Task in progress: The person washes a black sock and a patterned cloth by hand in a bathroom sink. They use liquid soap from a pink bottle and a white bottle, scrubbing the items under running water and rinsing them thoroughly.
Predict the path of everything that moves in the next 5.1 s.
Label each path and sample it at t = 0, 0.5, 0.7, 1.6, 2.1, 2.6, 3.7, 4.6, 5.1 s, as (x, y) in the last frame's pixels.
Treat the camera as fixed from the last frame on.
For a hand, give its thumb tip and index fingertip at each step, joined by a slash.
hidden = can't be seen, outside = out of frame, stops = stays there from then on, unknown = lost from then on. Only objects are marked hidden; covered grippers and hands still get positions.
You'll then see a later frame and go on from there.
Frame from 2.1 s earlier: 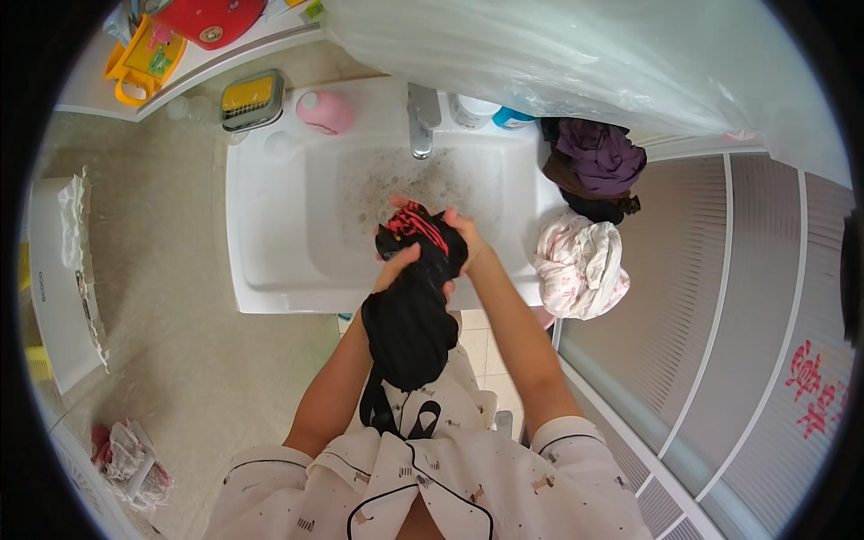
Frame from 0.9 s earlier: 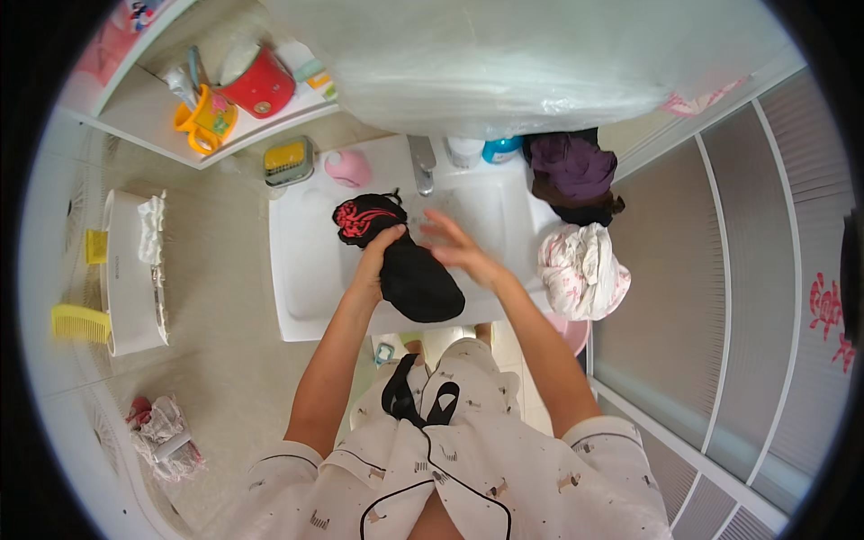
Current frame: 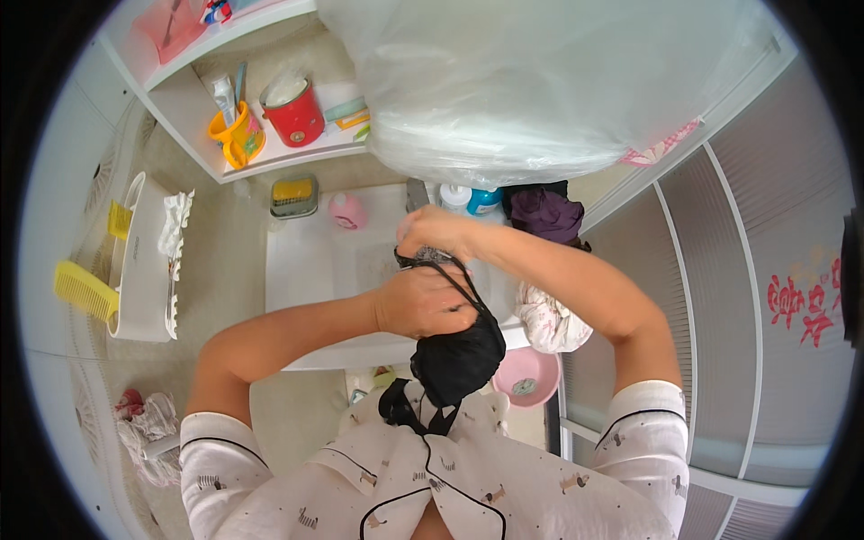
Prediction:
black garment with red pattern: (452, 331) (443, 313) (439, 310) (559, 189) (539, 199) (531, 206) stops
pink liquid soap bottle: (347, 212) (347, 212) (347, 212) (347, 212) (347, 212) (347, 212) (374, 202) (381, 201) (381, 201)
left hand: (456, 316)/(463, 312) (439, 306)/(452, 300) (438, 307)/(449, 302) (557, 198)/(562, 169) (531, 227)/(542, 200) (431, 279)/(432, 266) (381, 259)/(366, 228) (375, 277)/(375, 249) (367, 232)/(349, 212)
right hand: (403, 254)/(408, 249) (398, 256)/(397, 247) (411, 247)/(410, 239) (573, 209)/(556, 201) (554, 208)/(557, 208) (478, 279)/(476, 275) (375, 218)/(395, 195) (408, 304)/(411, 285) (414, 312)/(420, 289)

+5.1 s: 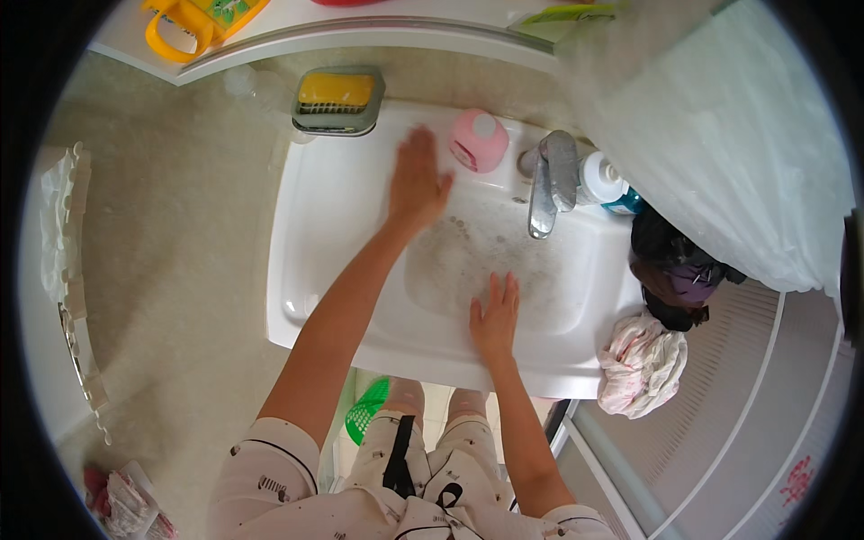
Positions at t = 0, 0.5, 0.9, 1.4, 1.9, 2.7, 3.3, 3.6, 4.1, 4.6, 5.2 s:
left hand: (448, 174)/(430, 136) (452, 293)/(460, 267) (373, 257)/(359, 218) (449, 305)/(442, 292) (448, 308)/(443, 298) (362, 277)/(349, 241) (368, 279)/(351, 241) unknown
right hand: (478, 301)/(497, 274) (477, 311)/(482, 286) (479, 327)/(485, 301) (495, 287)/(502, 283) (496, 282)/(501, 275) (463, 274)/(474, 257) (497, 239)/(500, 234) (495, 238)/(498, 234) (506, 241)/(506, 235) (512, 236)/(512, 230) (513, 235)/(519, 230)

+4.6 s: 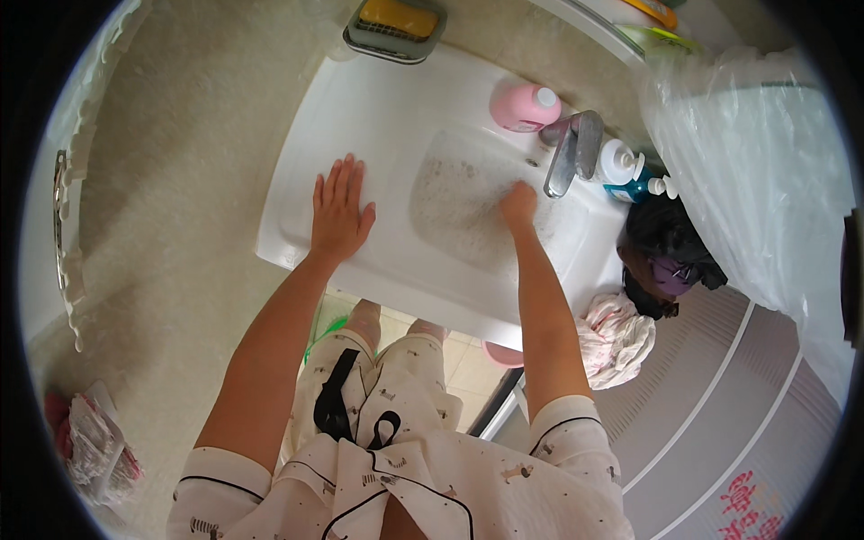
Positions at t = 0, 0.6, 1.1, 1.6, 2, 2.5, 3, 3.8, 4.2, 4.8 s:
small metal drain stopper: hidden hidden hidden hidden hidden hidden hidden (508, 212) (513, 202) (528, 209)
right hand: (508, 196)/(509, 191) (509, 195)/(515, 192) (501, 204)/(506, 196) (496, 198)/(497, 193) (505, 205)/(508, 198) (512, 201)/(518, 197) (506, 199)/(513, 201) (510, 221)/(510, 216) (516, 211)/(520, 208) (520, 211)/(527, 204)

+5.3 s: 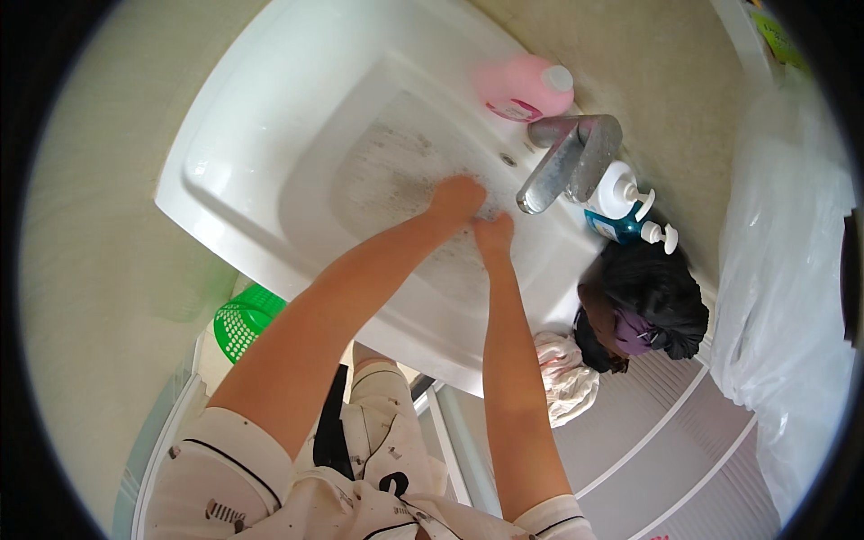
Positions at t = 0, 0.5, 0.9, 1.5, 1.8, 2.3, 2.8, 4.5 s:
small metal drain stopper: (485, 213) (415, 197) (442, 63) (427, 44) stops
left hand: (467, 214)/(468, 202) (429, 202)/(427, 192) (289, 146)/(289, 113) (292, 100)/(293, 51) (298, 170)/(310, 118) (357, 126)/(379, 78) (389, 101)/(409, 59) (383, 149)/(407, 110)
right hand: (472, 219)/(484, 212) (441, 190)/(426, 181) (422, 53)/(436, 56) (451, 225)/(462, 219) (338, 150)/(328, 135) (440, 225)/(454, 220) (435, 144)/(431, 131) (434, 160)/(429, 146)

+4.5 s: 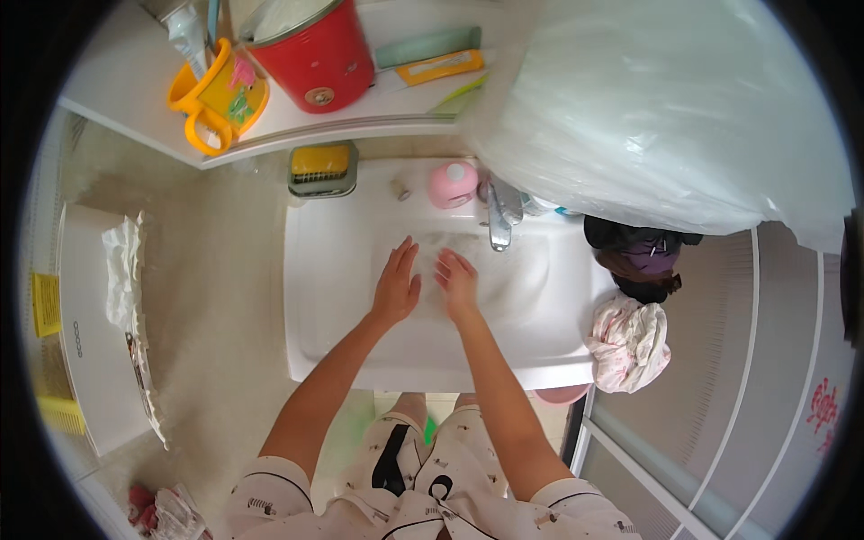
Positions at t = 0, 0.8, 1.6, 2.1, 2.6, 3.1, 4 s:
pink liquid soap bottle: (454, 184) (458, 281) (482, 316) (470, 332) (453, 310) (438, 302) (421, 316)
small metal drain stopper: (401, 190) (401, 190) hidden hidden hidden (484, 302) (494, 265)
left hand: (422, 270)/(418, 240) (447, 259)/(445, 249) (497, 284)/(480, 274) (463, 331)/(487, 298) (470, 331)/(458, 288) (456, 304)/(436, 278) (439, 323)/(414, 293)
right hand: (457, 255)/(450, 249) (471, 285)/(477, 268) (512, 293)/(479, 294) (465, 314)/(438, 330) (472, 301)/(455, 307) (493, 285)/(485, 285) (491, 272)/(493, 259)

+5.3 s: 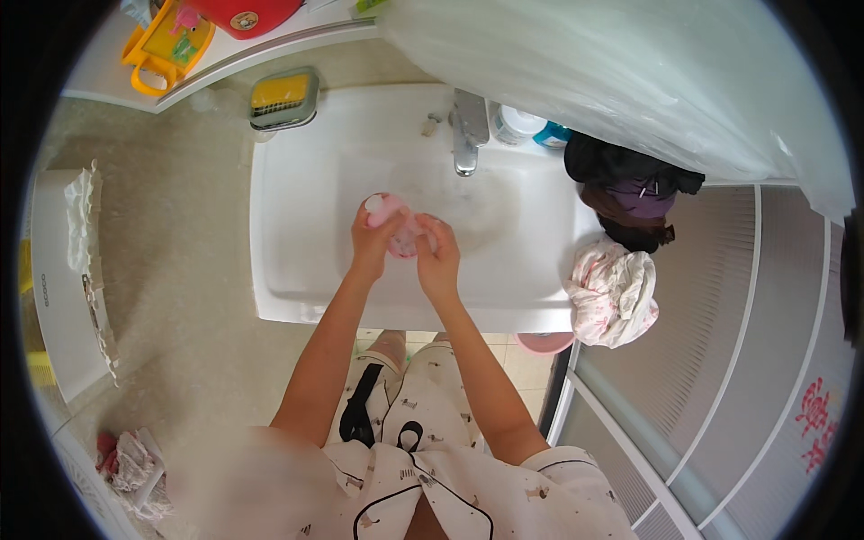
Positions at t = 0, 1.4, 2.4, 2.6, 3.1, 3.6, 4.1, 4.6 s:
pink liquid soap bottle: (393, 224) (387, 235) (381, 244) (373, 237) (372, 215) (379, 216) (401, 243) (375, 201)
left hand: (400, 210)/(388, 197) (414, 233)/(391, 217) (398, 256)/(377, 229) (391, 247)/(369, 220) (388, 225)/(366, 199) (393, 216)/(378, 204) (413, 257)/(404, 224) (384, 213)/(366, 190)
right hand: (423, 230)/(428, 213) (491, 217)/(498, 214) (460, 210)/(453, 192) (444, 207)/(449, 184) (437, 160)/(452, 148) (421, 220)/(417, 212) (386, 218)/(378, 218) (406, 206)/(406, 197)

